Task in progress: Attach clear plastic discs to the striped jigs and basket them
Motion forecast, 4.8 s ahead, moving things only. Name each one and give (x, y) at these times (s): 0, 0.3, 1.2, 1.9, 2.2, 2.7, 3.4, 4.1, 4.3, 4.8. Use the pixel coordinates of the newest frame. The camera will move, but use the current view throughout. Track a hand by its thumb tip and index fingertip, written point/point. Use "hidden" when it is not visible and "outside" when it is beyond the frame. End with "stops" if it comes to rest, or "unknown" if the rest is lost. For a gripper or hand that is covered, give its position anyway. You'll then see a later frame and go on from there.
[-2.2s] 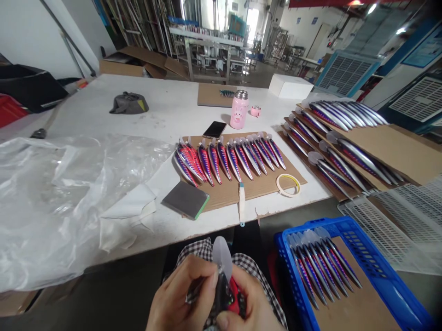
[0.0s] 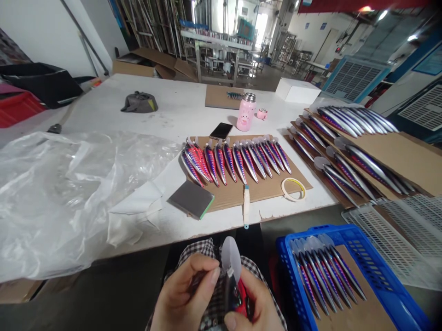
striped fishing lure with clear lip: (233, 291) (233, 290) (231, 289) (233, 293) (229, 293) (232, 292) (231, 294) (229, 295) (231, 284) (238, 284)
left hand: (217, 272)/(214, 272) (217, 281)/(224, 288) (211, 271)/(218, 273) (212, 268)/(215, 267) (216, 271)/(220, 273) (210, 277)/(213, 279) (218, 275)/(225, 279) (217, 272)/(222, 272) (213, 277)/(217, 260) (209, 271)/(214, 252)
right hand: (222, 323)/(221, 266) (229, 316)/(226, 263) (229, 313)/(223, 261) (228, 323)/(222, 267) (227, 325)/(220, 267) (215, 324)/(224, 267) (228, 317)/(221, 269) (220, 317)/(221, 268) (220, 309)/(225, 258) (243, 298)/(221, 273)

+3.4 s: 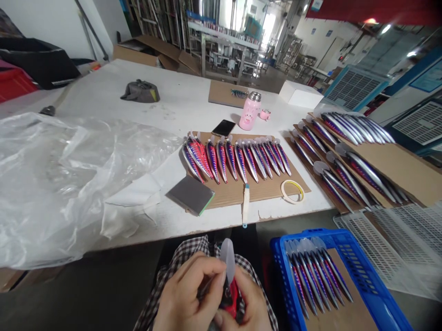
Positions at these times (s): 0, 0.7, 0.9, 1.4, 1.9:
striped fishing lure with clear lip: (229, 292) (226, 294) (229, 282) (237, 282) (227, 282)
left hand: (217, 273)/(224, 277) (216, 270)/(221, 270) (212, 275)/(217, 258) (208, 269)/(214, 250) (206, 260)/(217, 245)
right hand: (223, 316)/(218, 267) (215, 316)/(219, 266) (216, 307)/(223, 257) (243, 297)/(220, 271) (230, 287)/(212, 266)

